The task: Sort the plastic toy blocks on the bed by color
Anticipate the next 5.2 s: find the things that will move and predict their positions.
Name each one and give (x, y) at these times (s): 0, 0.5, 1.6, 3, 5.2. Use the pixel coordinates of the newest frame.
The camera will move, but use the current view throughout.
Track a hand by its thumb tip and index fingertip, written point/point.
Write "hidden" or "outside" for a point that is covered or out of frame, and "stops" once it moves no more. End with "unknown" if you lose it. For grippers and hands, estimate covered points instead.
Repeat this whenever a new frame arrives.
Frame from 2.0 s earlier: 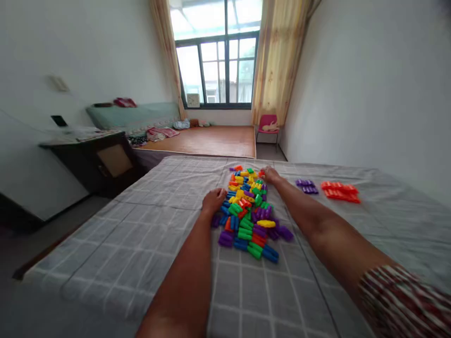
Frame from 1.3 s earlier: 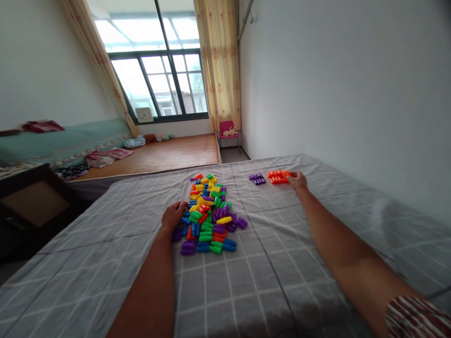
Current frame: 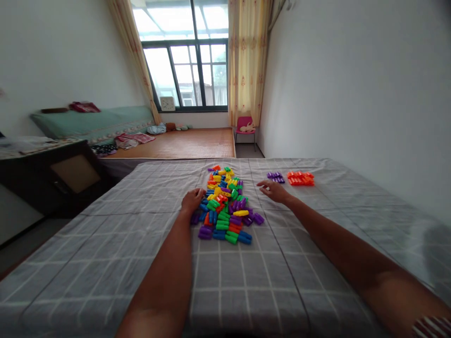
purple toy block: hidden (241, 191) (267, 186) hidden hidden
purple toy block: hidden hidden hidden (249, 184) (266, 180)
right hand: (261, 188)/(257, 186) (241, 193)/(237, 192) (267, 189)/(263, 185) (249, 190)/(248, 183) (268, 183)/(263, 179)

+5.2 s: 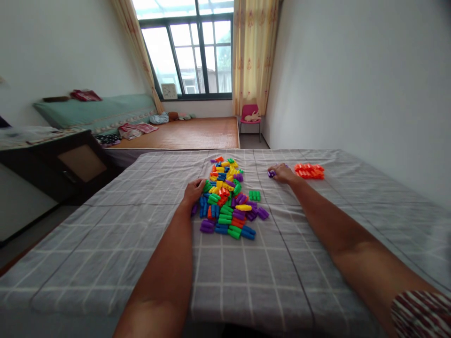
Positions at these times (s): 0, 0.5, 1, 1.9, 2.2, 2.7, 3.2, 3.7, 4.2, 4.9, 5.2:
purple toy block: (252, 215) (252, 215) (251, 217) (274, 191) (276, 184) (276, 164) (277, 166) (276, 162) (277, 164) stops
right hand: (273, 176)/(268, 171) (246, 199)/(237, 195) (256, 219)/(249, 212) (274, 200)/(267, 189) (273, 188)/(271, 183) (273, 169)/(273, 163) (277, 169)/(273, 164) (275, 168)/(271, 162) (265, 215)/(258, 209) (275, 165)/(273, 164) (278, 166)/(274, 164)

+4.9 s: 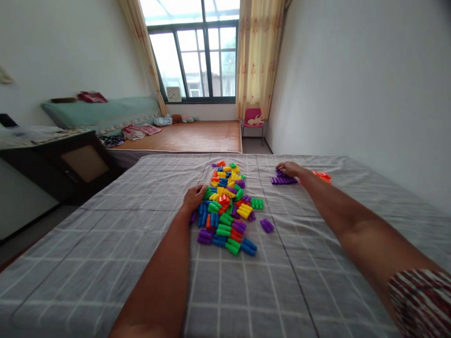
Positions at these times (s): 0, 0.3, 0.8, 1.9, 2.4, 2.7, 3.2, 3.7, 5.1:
purple toy block: (267, 225) (267, 225) (267, 225) (268, 219) (273, 192) (271, 191) (267, 172) (271, 171) hidden
left hand: (207, 187)/(210, 190) (207, 187)/(209, 190) (207, 187)/(209, 189) (200, 185)/(204, 181) (237, 187)/(241, 185) (272, 196)/(273, 190) (264, 176)/(267, 171) (267, 174)/(271, 169) (206, 245)/(209, 230)
right hand: (279, 171)/(277, 170) (282, 172)/(278, 170) (282, 177)/(279, 171) (272, 229)/(262, 216) (279, 196)/(275, 190) (286, 191)/(282, 189) (290, 191)/(287, 190) stops

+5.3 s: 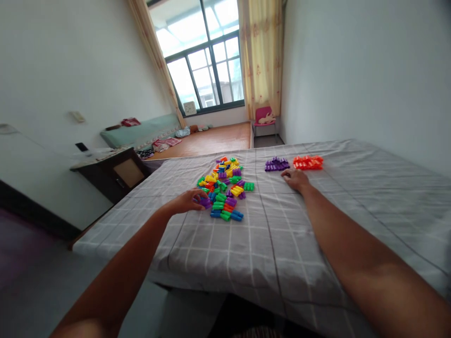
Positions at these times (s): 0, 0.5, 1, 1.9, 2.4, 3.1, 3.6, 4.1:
purple toy block: (204, 201) (259, 157) (269, 158) hidden hidden hidden hidden hidden
purple toy block: (194, 199) (194, 199) (194, 199) (194, 190) (254, 163) hidden hidden hidden
left hand: (206, 207)/(208, 198) (260, 160)/(259, 155) (274, 158)/(267, 157) (198, 195)/(197, 189) (255, 167)/(255, 161) (249, 169)/(250, 168) (233, 190)/(235, 184) (237, 193)/(239, 187)
right hand: (285, 177)/(282, 175) (285, 176)/(282, 176) (285, 175)/(282, 175) (286, 177)/(284, 176) (285, 176)/(282, 175) (285, 176)/(282, 175) (286, 176)/(283, 175) (294, 174)/(291, 164)

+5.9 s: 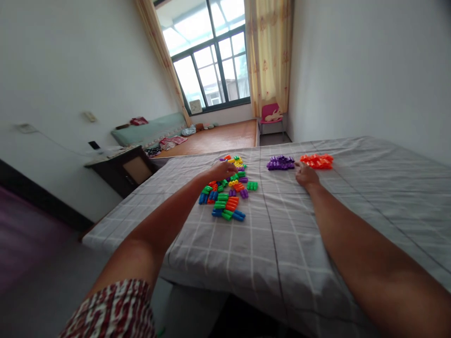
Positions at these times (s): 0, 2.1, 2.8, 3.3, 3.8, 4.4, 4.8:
purple toy block: hidden (225, 178) (230, 174) (264, 162) (288, 162) hidden hidden

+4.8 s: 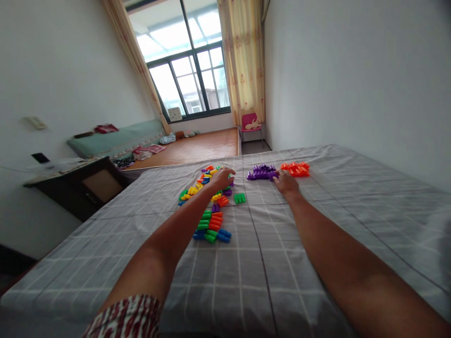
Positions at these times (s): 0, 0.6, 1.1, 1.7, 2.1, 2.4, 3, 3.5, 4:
purple toy block: (230, 179) (249, 176) (251, 174) (252, 175) (254, 175) (254, 175) hidden hidden hidden
left hand: (233, 178)/(235, 174) (246, 180)/(249, 172) (250, 178)/(252, 172) (248, 178)/(254, 173) (245, 177)/(250, 172) (248, 170)/(250, 168) (261, 163)/(263, 163) (262, 166)/(263, 163) (266, 168)/(265, 166)
right hand: (275, 178)/(276, 173) (274, 173)/(279, 171) (277, 176)/(277, 172) (280, 177)/(277, 170) (281, 177)/(278, 171) (281, 175)/(279, 169) stops

